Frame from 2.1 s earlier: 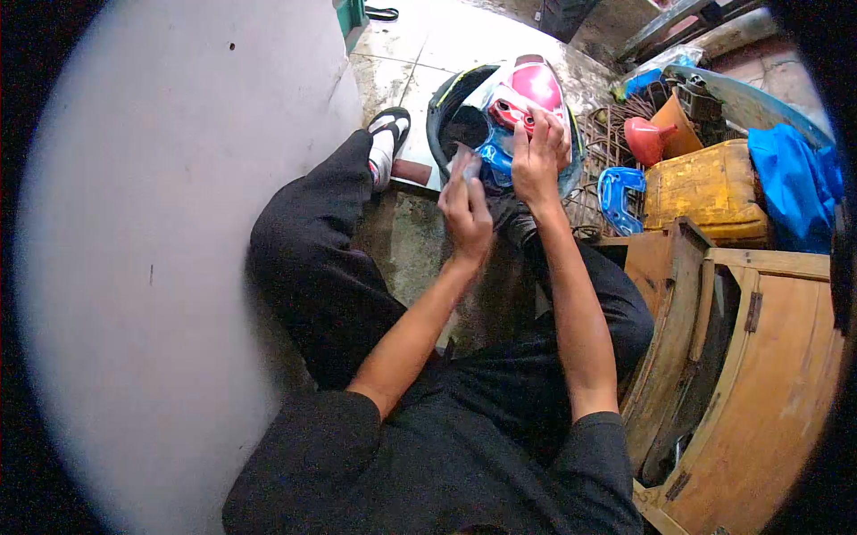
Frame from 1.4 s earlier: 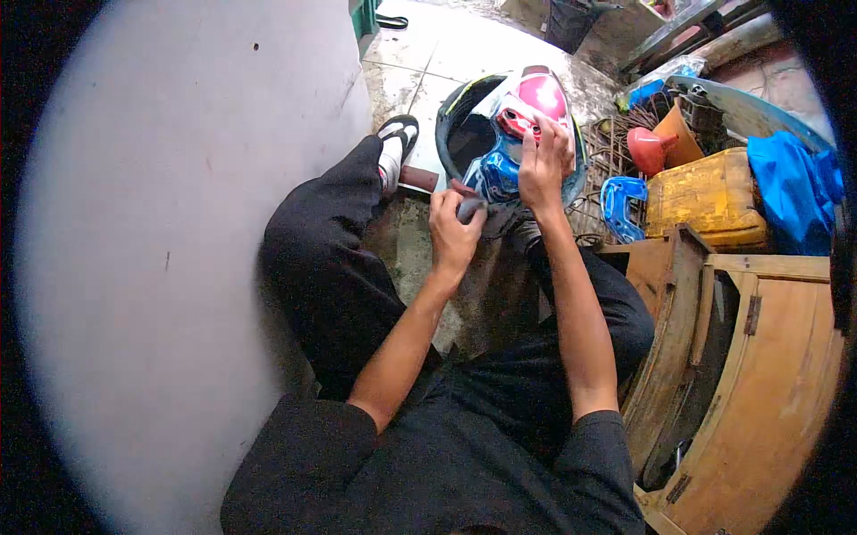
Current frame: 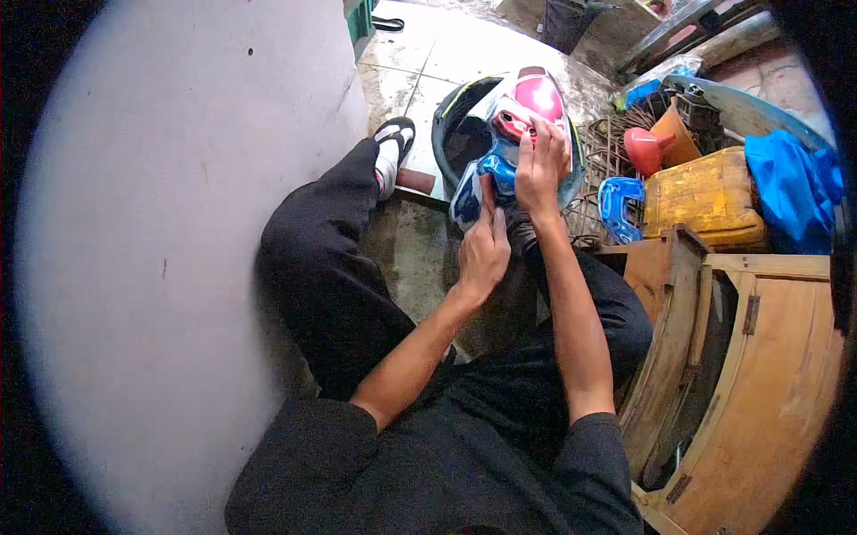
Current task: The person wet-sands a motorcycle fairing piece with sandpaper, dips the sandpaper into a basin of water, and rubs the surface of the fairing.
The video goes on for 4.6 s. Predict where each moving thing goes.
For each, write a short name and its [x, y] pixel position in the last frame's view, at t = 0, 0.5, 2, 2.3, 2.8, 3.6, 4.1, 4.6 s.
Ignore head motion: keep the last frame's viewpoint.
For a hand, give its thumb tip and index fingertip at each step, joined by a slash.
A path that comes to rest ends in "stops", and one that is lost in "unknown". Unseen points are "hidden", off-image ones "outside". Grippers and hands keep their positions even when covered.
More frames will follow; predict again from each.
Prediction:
reddish-brown folded sandpaper: [487, 193] [486, 188] [486, 190] [482, 184] [488, 195] [480, 182] stops
left hand: [499, 208]/[480, 171] [499, 205]/[481, 172] [496, 203]/[480, 177] [489, 191]/[477, 165] [494, 207]/[483, 190] [491, 199]/[481, 176] [495, 197]/[477, 170] [495, 193]/[474, 168]

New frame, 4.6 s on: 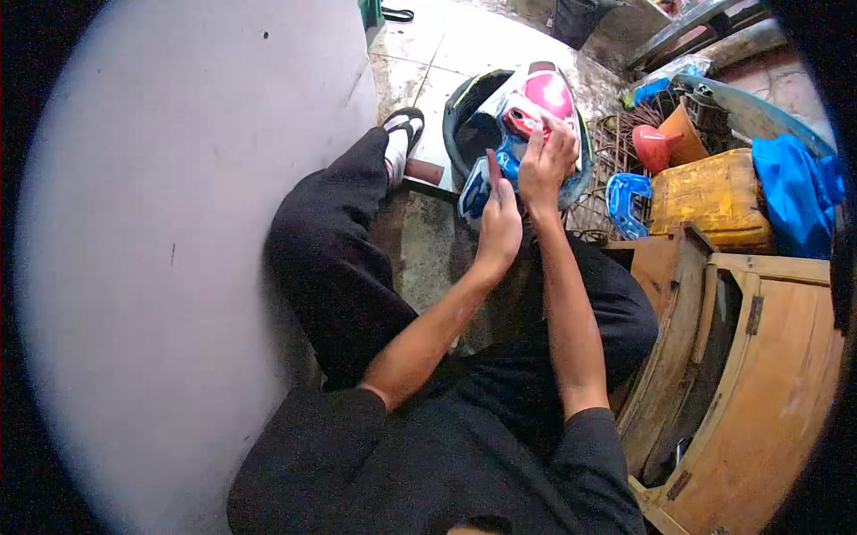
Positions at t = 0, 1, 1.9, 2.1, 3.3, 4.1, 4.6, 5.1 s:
reddish-brown folded sandpaper: [493, 169] [494, 167] [502, 195] [492, 176] [487, 175] [497, 185] stops
left hand: [506, 186]/[485, 160] [507, 185]/[490, 167] [509, 206]/[497, 183] [502, 192]/[489, 170] [500, 187]/[485, 164] [507, 203]/[496, 181] stops

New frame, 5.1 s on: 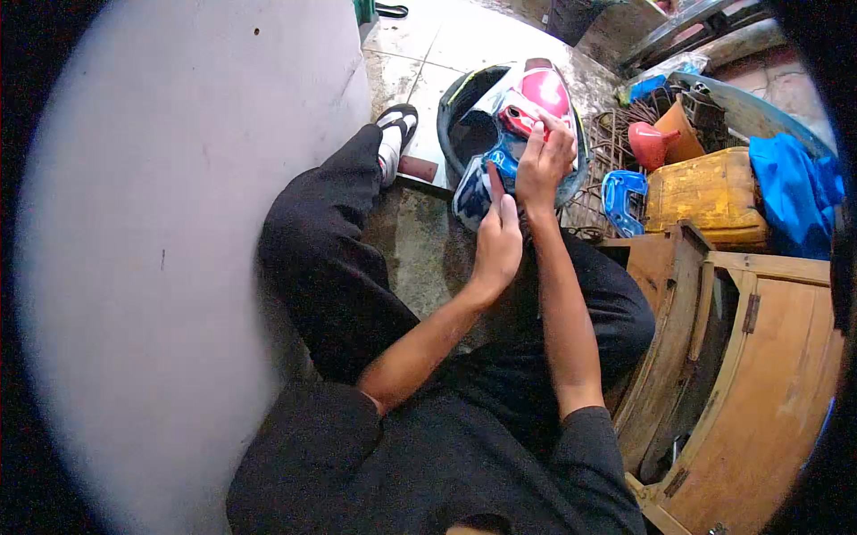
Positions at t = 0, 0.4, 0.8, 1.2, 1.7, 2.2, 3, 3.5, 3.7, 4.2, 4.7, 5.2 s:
left hand: [505, 195]/[494, 173] [499, 193]/[485, 172] [500, 193]/[489, 172] [505, 197]/[505, 199] [508, 198]/[489, 176] [506, 191]/[504, 176] [498, 184]/[517, 203] [503, 195]/[485, 171] [507, 196]/[489, 168] [503, 190]/[519, 197] [509, 196]/[487, 168] [504, 189]/[523, 212]

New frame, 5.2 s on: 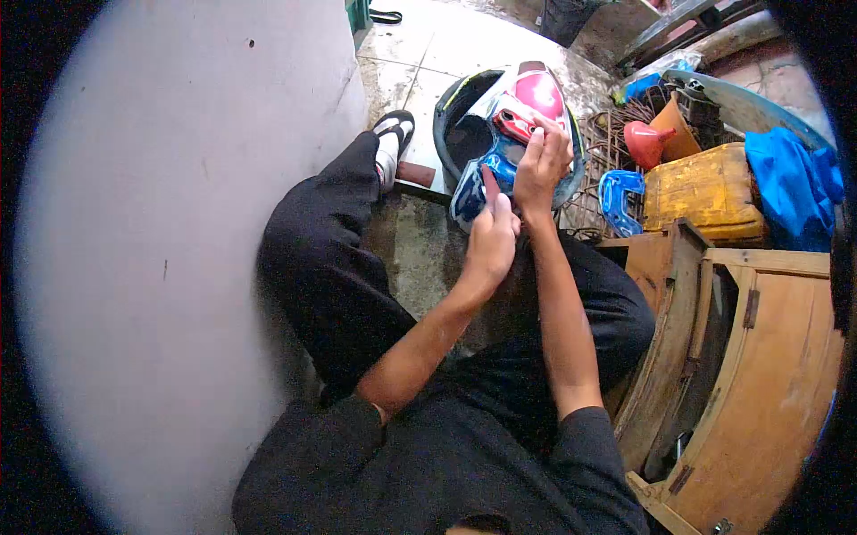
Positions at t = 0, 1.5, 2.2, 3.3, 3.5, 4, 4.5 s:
left hand: [500, 193]/[520, 215] [507, 208]/[491, 179] [500, 201]/[486, 173] [502, 206]/[492, 182] [496, 199]/[484, 170] [494, 210]/[495, 202] [503, 206]/[502, 203]

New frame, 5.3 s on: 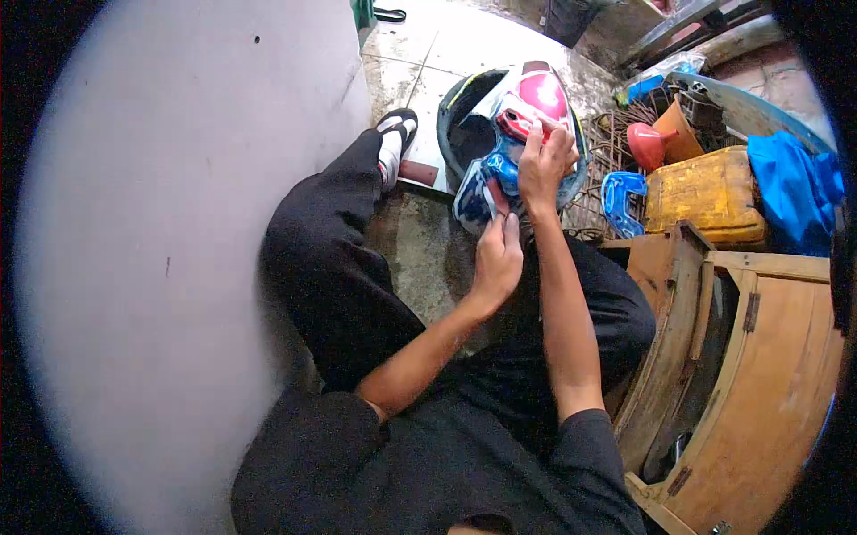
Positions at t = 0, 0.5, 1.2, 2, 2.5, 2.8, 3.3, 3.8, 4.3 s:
reddish-brown folded sandpaper: [497, 198] [495, 193] [485, 179] [480, 170] [490, 182] [490, 185] [499, 193] [491, 177] [490, 181]
left hand: [509, 209]/[510, 209] [507, 205]/[505, 201] [497, 193]/[486, 171] [489, 179]/[491, 179] [497, 189]/[488, 170] [495, 195]/[486, 173] [509, 212]/[501, 191] [502, 190]/[493, 171] [501, 190]/[485, 158]

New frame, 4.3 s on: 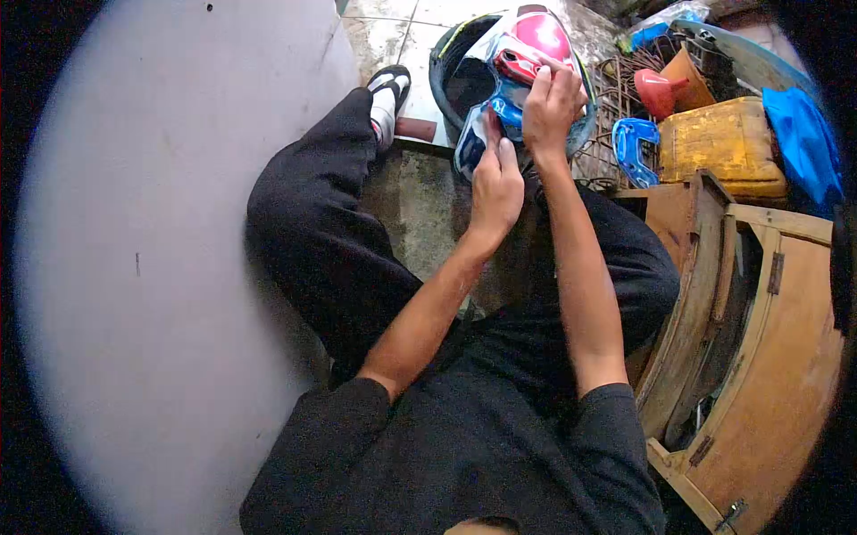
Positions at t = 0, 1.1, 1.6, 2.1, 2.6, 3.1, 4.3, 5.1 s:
reddish-brown folded sandpaper: [491, 127] [501, 144] [487, 117] [496, 141] [499, 157] [499, 151] [496, 142] [495, 137]
left hand: [504, 135]/[484, 103] [505, 159]/[498, 136] [498, 135]/[490, 124] [505, 155]/[495, 136] [507, 171]/[501, 158] [510, 164]/[495, 138] [509, 157]/[497, 134] [504, 149]/[491, 122]

